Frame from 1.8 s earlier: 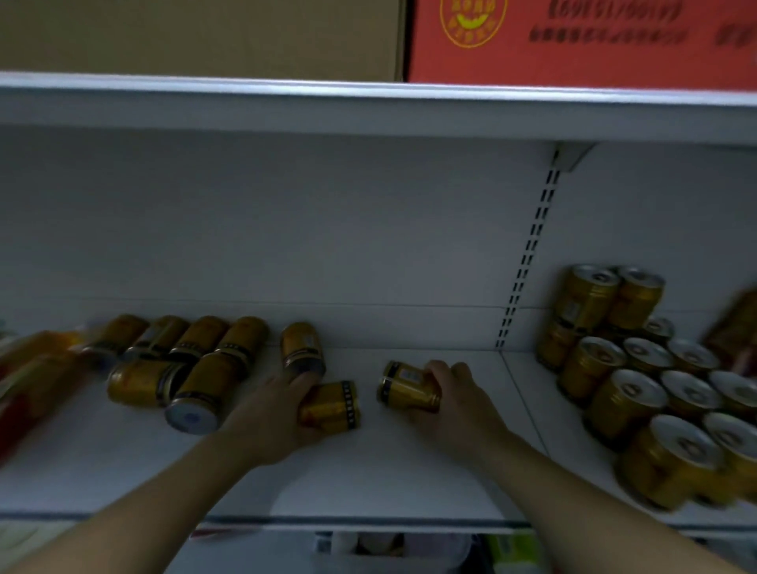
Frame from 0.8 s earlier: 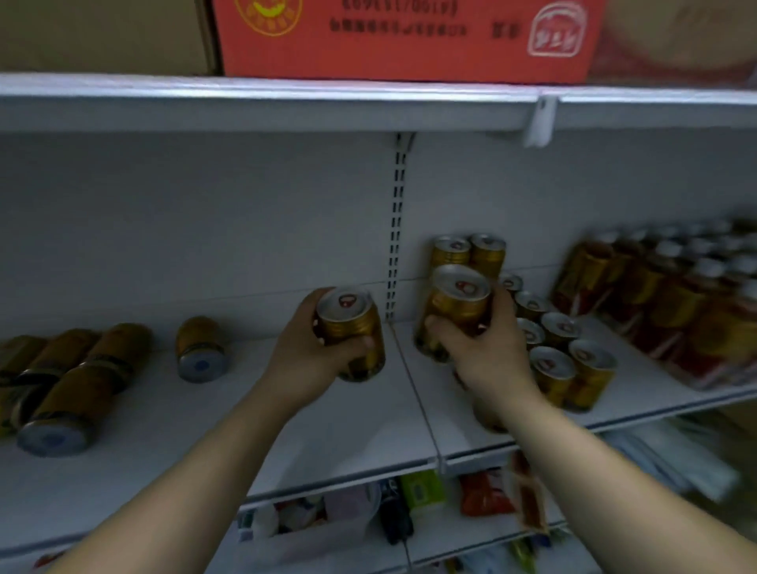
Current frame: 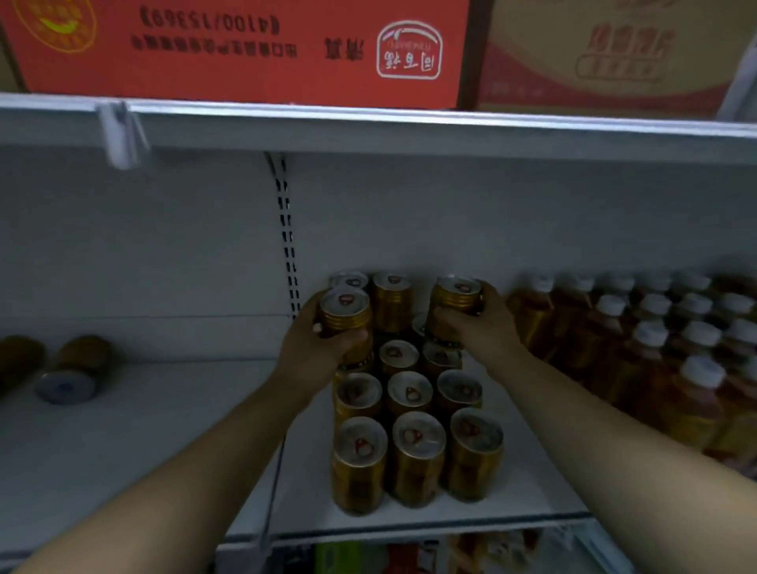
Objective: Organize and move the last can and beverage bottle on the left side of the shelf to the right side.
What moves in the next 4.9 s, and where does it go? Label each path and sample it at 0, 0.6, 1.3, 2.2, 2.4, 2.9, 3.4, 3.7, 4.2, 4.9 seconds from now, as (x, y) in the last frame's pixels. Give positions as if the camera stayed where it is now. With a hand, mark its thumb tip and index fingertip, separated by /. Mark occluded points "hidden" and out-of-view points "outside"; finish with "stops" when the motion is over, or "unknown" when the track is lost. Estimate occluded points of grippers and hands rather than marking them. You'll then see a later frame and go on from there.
gold drink can: (454, 309) (434, 298) stops
gold drink can: outside outside outside outside outside outside (92, 394) (244, 425) (371, 387) (404, 328)
gold drink can: (76, 369) (76, 369) (76, 369) (72, 368) (90, 367) (88, 391) (223, 448) (404, 457) (495, 397) (454, 325)
left hand: (365, 331)/(344, 293) (374, 335)/(349, 300) (205, 378)/(186, 335) outside outside outside (25, 394)/(58, 338) (235, 461)/(230, 373) (400, 409)/(381, 330) (423, 340)/(407, 307)
right hand: (434, 310)/(456, 284) (419, 311)/(435, 280) (260, 312)/(283, 265) outside/(80, 335) (35, 374)/(96, 334) (17, 399)/(82, 351) (135, 420)/(251, 379) (338, 443)/(438, 386) (468, 394)/(510, 351) (441, 339)/(452, 320)

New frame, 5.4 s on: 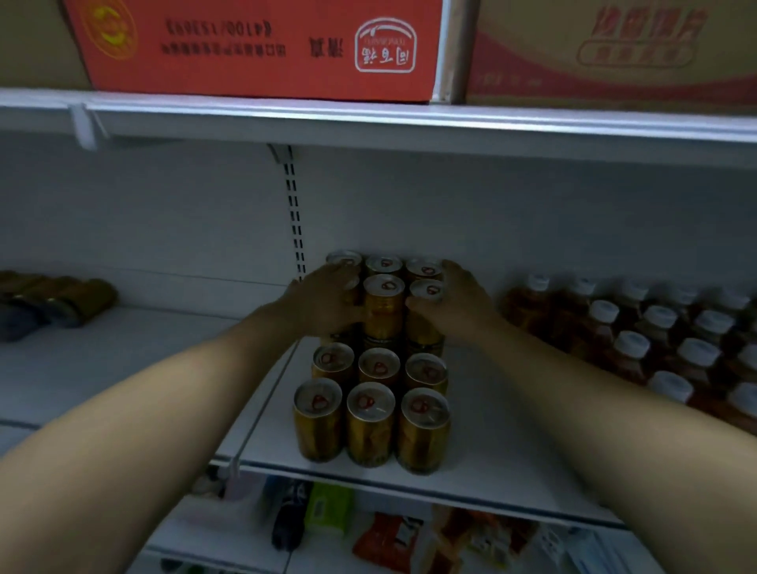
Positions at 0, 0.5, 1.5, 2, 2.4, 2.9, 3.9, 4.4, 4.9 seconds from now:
gold drink can: outside outside outside (1, 319) outside outside (314, 327) (333, 329) (326, 333)
gold drink can: (83, 301) (83, 301) (74, 304) (85, 321) (78, 342) (62, 403) (385, 346) (383, 335) hidden
left hand: (377, 312)/(369, 308) (191, 366)/(185, 312) outside (8, 301)/outside outside outside (327, 346)/(317, 299) (342, 347)/(333, 300) (204, 383)/(204, 323)
right hand: (400, 300)/(423, 276) (237, 294)/(278, 256) (29, 306)/(69, 277) (42, 324)/(83, 287) (37, 328)/(62, 331) outside/(76, 349) (360, 337)/(374, 320) (345, 338)/(380, 306) (240, 316)/(281, 277)

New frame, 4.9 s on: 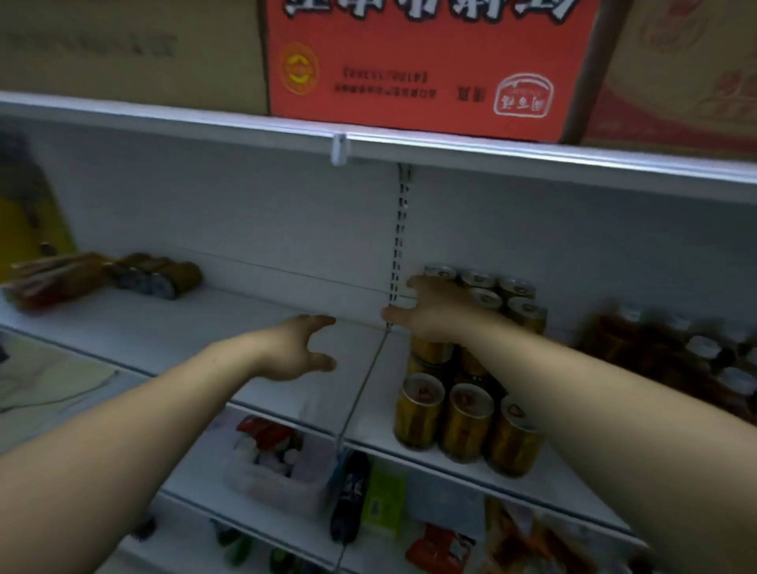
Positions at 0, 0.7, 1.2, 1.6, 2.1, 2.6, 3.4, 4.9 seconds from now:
tea bottle with red label: (50, 267) (50, 267) (50, 267) (47, 260) (7, 278) outside (265, 429) (708, 415)
tea bottle with red label: (57, 286) (57, 286) (57, 286) (49, 290) (60, 305) (102, 334) outside (698, 493)
left hand: (339, 360)/(333, 312) (12, 338)/(18, 301) (3, 281)/(2, 263) (36, 258)/(44, 250) (28, 287)/(36, 268) (28, 263)/(38, 268) (337, 436)/(370, 391) (652, 434)/(608, 392)
right hand: (377, 307)/(401, 280) (77, 288)/(123, 272) (38, 255)/(81, 241) (16, 268)/(69, 263) (17, 294)/(81, 273) (76, 311)/(90, 325) (345, 568)/outside (661, 492)/(750, 473)

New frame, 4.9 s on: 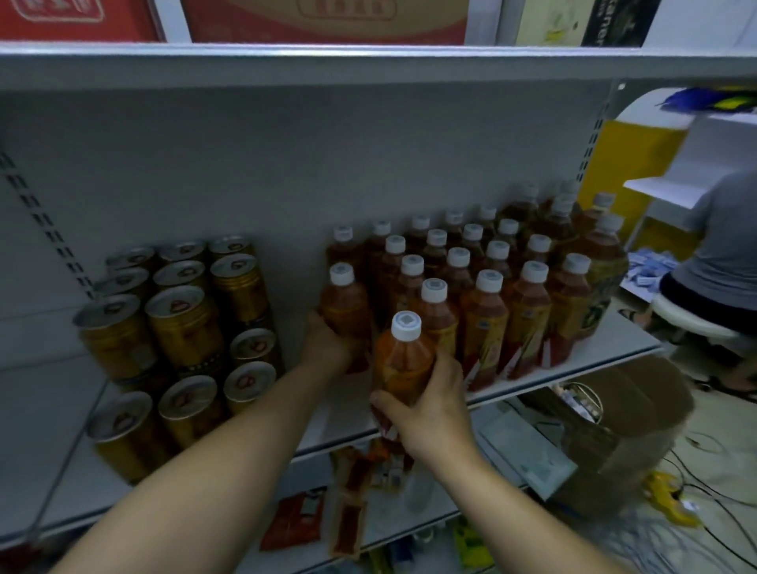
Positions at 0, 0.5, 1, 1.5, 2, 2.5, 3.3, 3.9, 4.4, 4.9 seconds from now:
tea bottle with red label: (345, 317) (358, 295) (351, 275) stops
tea bottle with red label: (402, 373) (406, 373) (398, 360) (383, 354) (370, 320) (367, 311) stops
left hand: (375, 336)/(343, 313) (378, 310)/(348, 289) (343, 350)/(348, 329) (398, 392)/(375, 345) (385, 348)/(356, 306) (352, 340)/(330, 311) outside outside outside outside
right hand: (371, 390)/(431, 336) (374, 396)/(436, 341) (366, 384)/(426, 336) (402, 326)/(436, 284) (421, 269)/(426, 256) (411, 262)/(422, 261) outside outside outside outside

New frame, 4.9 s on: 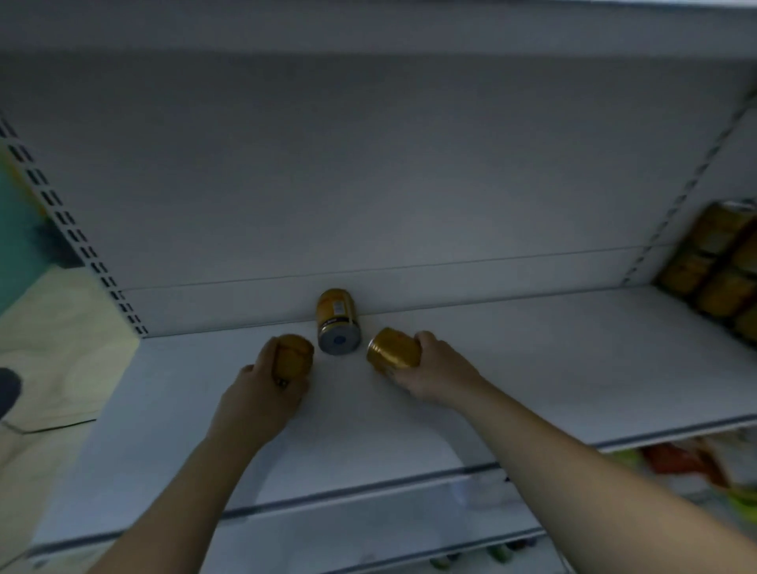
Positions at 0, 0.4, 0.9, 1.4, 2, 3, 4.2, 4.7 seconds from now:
gold drink can: (395, 352) (540, 380) outside outside outside outside hidden hidden
gold drink can: (291, 360) (370, 393) outside outside outside outside stops
left hand: (302, 371)/(273, 332) (393, 409)/(365, 364) outside outside outside outside outside/(724, 275) (562, 407)/(486, 367)
right hand: (382, 369)/(411, 336) (535, 387)/(512, 375) outside outside outside outside outside/(753, 202) (566, 311)/(523, 264)

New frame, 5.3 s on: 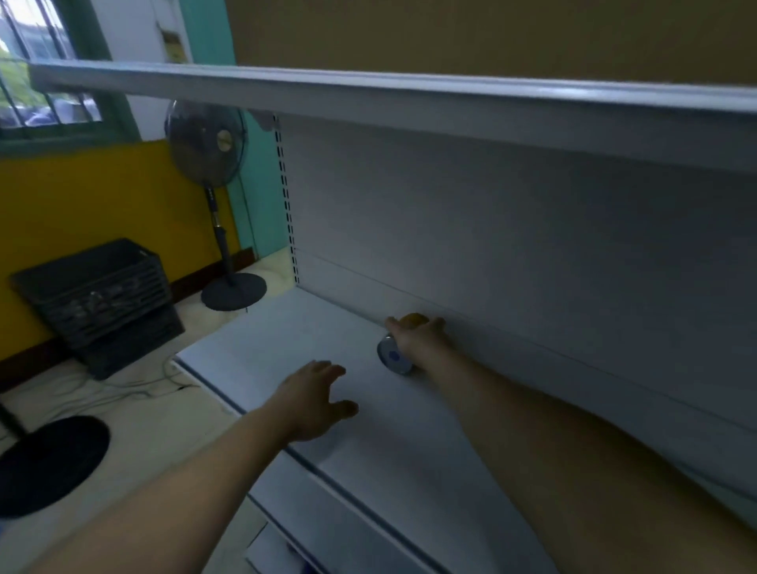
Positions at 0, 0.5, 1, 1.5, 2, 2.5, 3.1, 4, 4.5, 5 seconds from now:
gold drink can: (402, 344) (431, 398) outside hidden hidden hidden hidden hidden hidden hidden
left hand: (358, 399)/(343, 360) (362, 419)/(356, 378) outside/(518, 510) outside outside outside unknown
right hand: (386, 321)/(431, 327) (404, 418)/(454, 385) outside unknown

